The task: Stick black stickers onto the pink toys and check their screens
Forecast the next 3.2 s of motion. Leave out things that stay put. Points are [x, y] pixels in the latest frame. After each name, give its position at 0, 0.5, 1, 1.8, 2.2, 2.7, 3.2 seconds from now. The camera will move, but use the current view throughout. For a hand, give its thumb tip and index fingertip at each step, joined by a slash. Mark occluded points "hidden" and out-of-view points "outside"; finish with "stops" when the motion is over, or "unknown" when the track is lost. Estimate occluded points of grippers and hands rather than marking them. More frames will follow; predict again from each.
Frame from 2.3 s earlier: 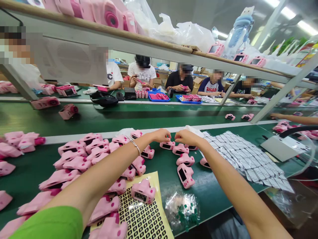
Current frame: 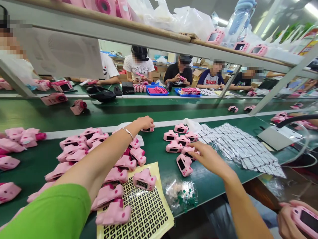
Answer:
pink toy camera: [184, 165] [185, 162] [193, 163] [210, 166] stops
clear plastic bag with green tabs: [182, 194] [182, 194] [182, 194] [180, 194] [194, 203] outside outside
left hand: [154, 126]/[151, 124] [177, 142]/[176, 141] [178, 145]/[179, 143] [155, 216]/[161, 198] outside/[167, 237] [200, 238]/[201, 232] [193, 231]/[187, 224]
right hand: [189, 151]/[187, 147] [188, 167]/[190, 166] unknown

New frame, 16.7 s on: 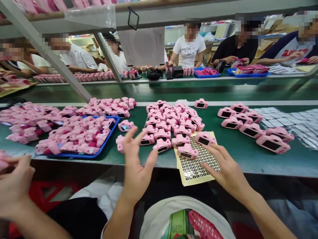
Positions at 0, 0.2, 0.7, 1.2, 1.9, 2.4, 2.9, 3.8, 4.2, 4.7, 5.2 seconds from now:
pink toy camera: [205, 139] [205, 139] [206, 139] [203, 134] [199, 134] [201, 132] [204, 127] stops
pink toy camera: [188, 152] [188, 152] [188, 152] [188, 152] [188, 152] [187, 148] [192, 142] stops
pink toy camera: [126, 125] [126, 125] [126, 125] [126, 125] [126, 125] [126, 125] [126, 125] [155, 155] [173, 160] [190, 164] [198, 162]
pink toy camera: [120, 143] [120, 143] [120, 143] [120, 143] [120, 143] [120, 143] [120, 143] [128, 130] [128, 134] [162, 171] [174, 170]
right hand: [209, 161]/[209, 146] [200, 162]/[200, 148] [212, 144]/[211, 135] [209, 137]/[206, 131] [190, 158]/[191, 138] [184, 151]/[181, 137] [189, 145]/[192, 128] [147, 157]/[151, 153] [172, 160]/[176, 154] [197, 159]/[196, 157] [204, 156]/[202, 156]

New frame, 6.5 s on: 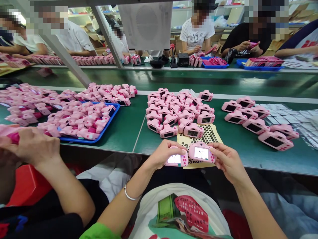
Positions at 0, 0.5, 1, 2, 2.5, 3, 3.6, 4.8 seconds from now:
pink toy camera: [202, 153] [223, 131] [228, 127] [228, 127] [228, 127] [228, 127] [228, 127] [201, 158]
pink toy camera: [176, 158] [179, 155] [189, 152] [198, 155] [199, 156] [202, 155] [211, 148] [208, 127]
left hand: [186, 154]/[187, 151] [183, 140]/[187, 144] [190, 139]/[193, 142] [172, 130]/[184, 134] [202, 138]/[210, 144] [199, 137]/[207, 144] [207, 142]/[204, 136] [216, 171]/[209, 151]
right hand: [209, 147]/[207, 147] [228, 136]/[230, 132] [222, 142]/[221, 145] [202, 145]/[202, 150] [203, 146]/[204, 152] [207, 144]/[206, 143] [220, 144]/[217, 140] [223, 146]/[222, 148]

